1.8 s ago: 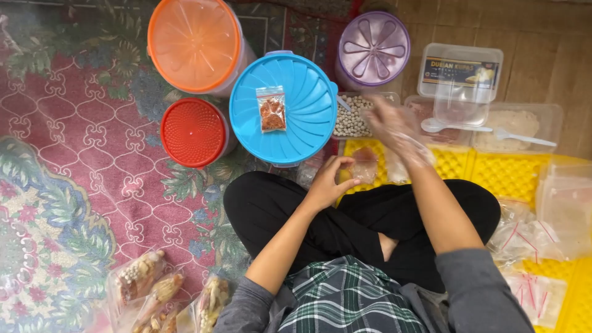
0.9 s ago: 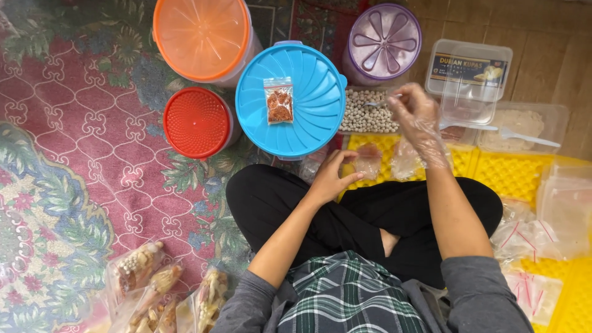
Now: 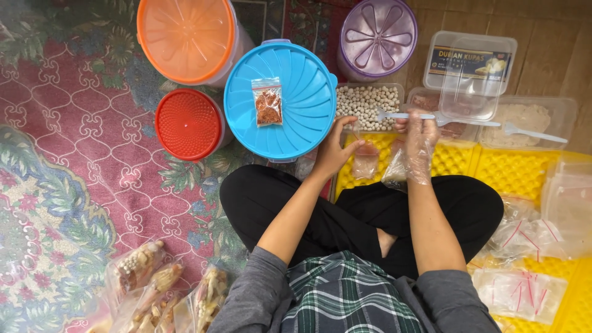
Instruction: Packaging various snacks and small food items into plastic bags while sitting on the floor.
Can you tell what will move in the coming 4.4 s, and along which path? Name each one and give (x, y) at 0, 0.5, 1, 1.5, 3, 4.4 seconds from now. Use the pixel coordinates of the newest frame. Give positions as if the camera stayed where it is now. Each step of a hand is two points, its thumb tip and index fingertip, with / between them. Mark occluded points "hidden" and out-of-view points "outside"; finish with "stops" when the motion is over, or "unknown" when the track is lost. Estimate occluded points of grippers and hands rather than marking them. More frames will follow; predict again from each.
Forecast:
pale blue plastic spoon: (404, 116) (421, 114) (417, 112) (402, 111) (416, 112) (419, 107)
small zip bag for white balls: (352, 132) (358, 120) (366, 115) (366, 119) (348, 124) (350, 123)
left hand: (365, 142)/(356, 118) (369, 131)/(361, 108) (378, 126)/(370, 99) (380, 128)/(372, 103) (365, 129)/(349, 105) (365, 126)/(350, 104)
right hand: (417, 112)/(410, 111) (440, 112)/(435, 111) (438, 108)/(432, 108) (412, 103)/(406, 107) (435, 109)/(431, 108) (432, 105)/(425, 106)

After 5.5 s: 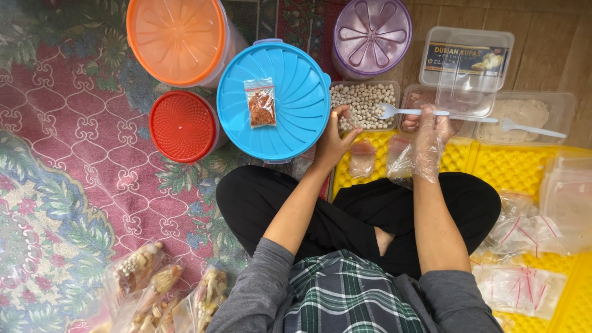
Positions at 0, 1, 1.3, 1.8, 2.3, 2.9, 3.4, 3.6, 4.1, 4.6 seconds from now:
pale blue plastic spoon: (413, 112) (380, 124) (393, 119) (398, 111) (416, 113) (390, 121) (384, 128) (380, 129) (377, 132) (398, 116)
right hand: (428, 108)/(425, 107) (382, 120)/(379, 120) (408, 117)/(399, 118) (411, 108)/(406, 106) (434, 108)/(429, 107) (402, 115)/(393, 116) (395, 126)/(390, 127) (389, 128)/(385, 128) (381, 131)/(379, 134) (421, 116)/(415, 115)

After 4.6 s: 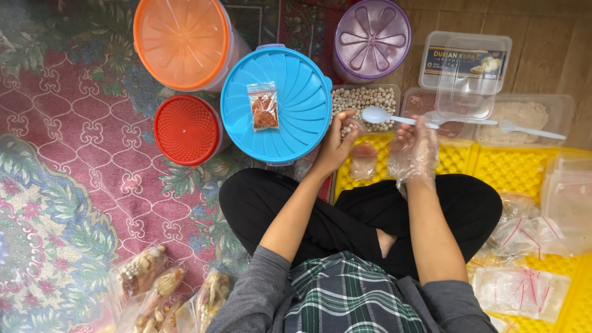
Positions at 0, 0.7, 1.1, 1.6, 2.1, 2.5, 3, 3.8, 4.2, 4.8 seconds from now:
pale blue plastic spoon: (398, 118) (386, 112) stops
small zip bag for white balls: (350, 127) (343, 146) (341, 146) (343, 144) (339, 145) (362, 165) (375, 216) (378, 257) (378, 266) (376, 267)
clear rectangular plastic lid: (465, 93) (465, 93) (467, 90) (428, 107) (363, 111) stops
left hand: (357, 129)/(354, 112) (356, 143)/(358, 144) (355, 143)/(358, 144) (355, 141)/(358, 141) (352, 141)/(355, 140) (364, 150)/(369, 147) (382, 216)/(378, 206) (383, 272)/(379, 256) (387, 280)/(386, 257) (378, 265)/(378, 256)
right hand: (421, 118)/(414, 117) (460, 122)/(455, 124) (486, 107)/(503, 112) (466, 114)/(468, 102) (405, 90)/(406, 81) (377, 158)/(380, 151) (383, 209)/(388, 206) (392, 257)/(397, 258) (391, 271)/(395, 271) (389, 272)/(394, 268)

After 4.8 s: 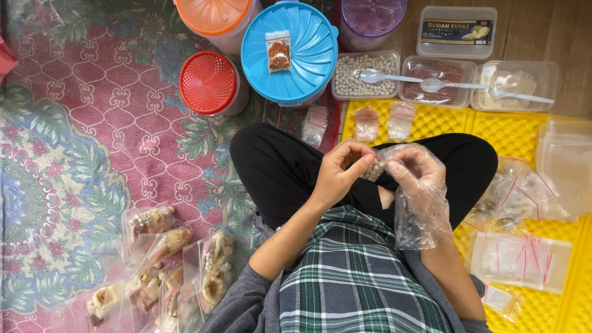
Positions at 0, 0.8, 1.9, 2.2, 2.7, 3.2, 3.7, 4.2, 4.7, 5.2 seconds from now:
small zip bag for white balls: (374, 166) (377, 171) (371, 164) (347, 153) (280, 51) stops
small clear zip bag: hidden hidden hidden hidden hidden hidden hidden hidden (569, 286) (436, 121)
left hand: (375, 157)/(376, 152) (380, 163)/(377, 159) (364, 156)/(360, 155) (338, 137)/(338, 136) (268, 32)/(266, 36) (283, 41)/(276, 47) (350, 138)/(354, 125) (360, 129)/(363, 120) (365, 133)/(370, 126) (421, 150)/(426, 139)
right hand: (385, 159)/(389, 159) (377, 163)/(382, 163) (382, 162)/(385, 162) (394, 154)/(396, 155) (406, 143)/(403, 144) (415, 136)/(411, 138) (591, 242)/(591, 240) (522, 281)/(529, 280) (556, 283)/(564, 295) (429, 146)/(439, 149)

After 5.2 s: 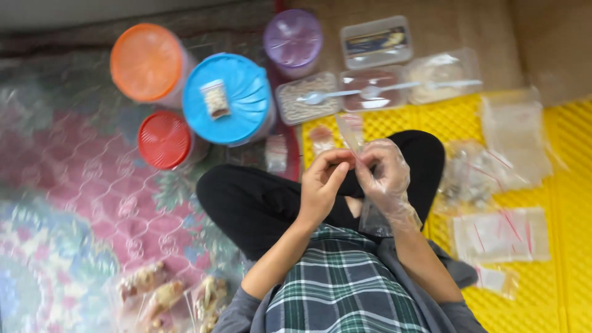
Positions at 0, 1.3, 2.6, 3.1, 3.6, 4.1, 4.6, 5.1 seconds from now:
small clear zip bag: (352, 134) (303, 155) (299, 129) (294, 127) (295, 125) (292, 103) (294, 103) (293, 80)
round purple lid: (293, 38) (293, 38) (293, 38) (286, 29) outside (357, 25) (337, 16) (337, 16)
left hand: (346, 163)/(349, 152) (298, 168)/(295, 173) (311, 144)/(295, 117) (308, 138)/(294, 114) (301, 130)/(296, 114) (306, 109)/(293, 93) (303, 104)/(294, 93) (304, 85)/(287, 72)
right hand: (353, 157)/(361, 158) (321, 154)/(331, 164) (287, 75)/(284, 57) (278, 56)/(283, 53) (339, 21)/(356, 19) (349, 53)/(358, 42) (289, 60)/(279, 46) (279, 32)/(276, 23)

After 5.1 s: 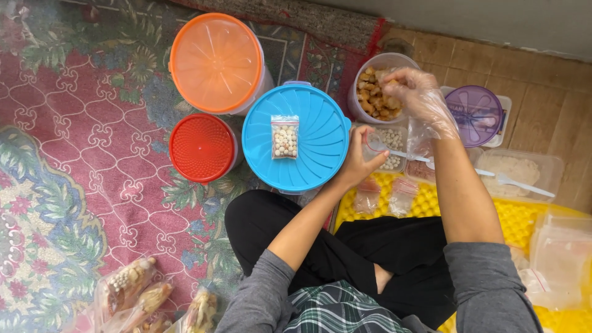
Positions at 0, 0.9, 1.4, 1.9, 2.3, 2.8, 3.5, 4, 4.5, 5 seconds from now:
small clear zip bag: (375, 143) (375, 134) stops
golden fried snack piece: (391, 85) (403, 100) (390, 95) (383, 109) (374, 123) hidden hidden hidden hidden hidden
left hand: (386, 154)/(372, 131) (390, 141)/(373, 120) (386, 137)/(369, 118) (390, 139)/(373, 119) (391, 137)/(373, 117) (387, 141)/(372, 123) (390, 139)/(375, 120) (388, 141)/(374, 125) stops
right hand: (384, 88)/(384, 76) (403, 91)/(399, 86) (385, 104)/(383, 92) (379, 114)/(375, 103) (380, 125)/(375, 123) (397, 89)/(376, 68) (387, 123)/(367, 119) (410, 99)/(414, 98) (399, 85)/(417, 93) (383, 92)/(374, 72)

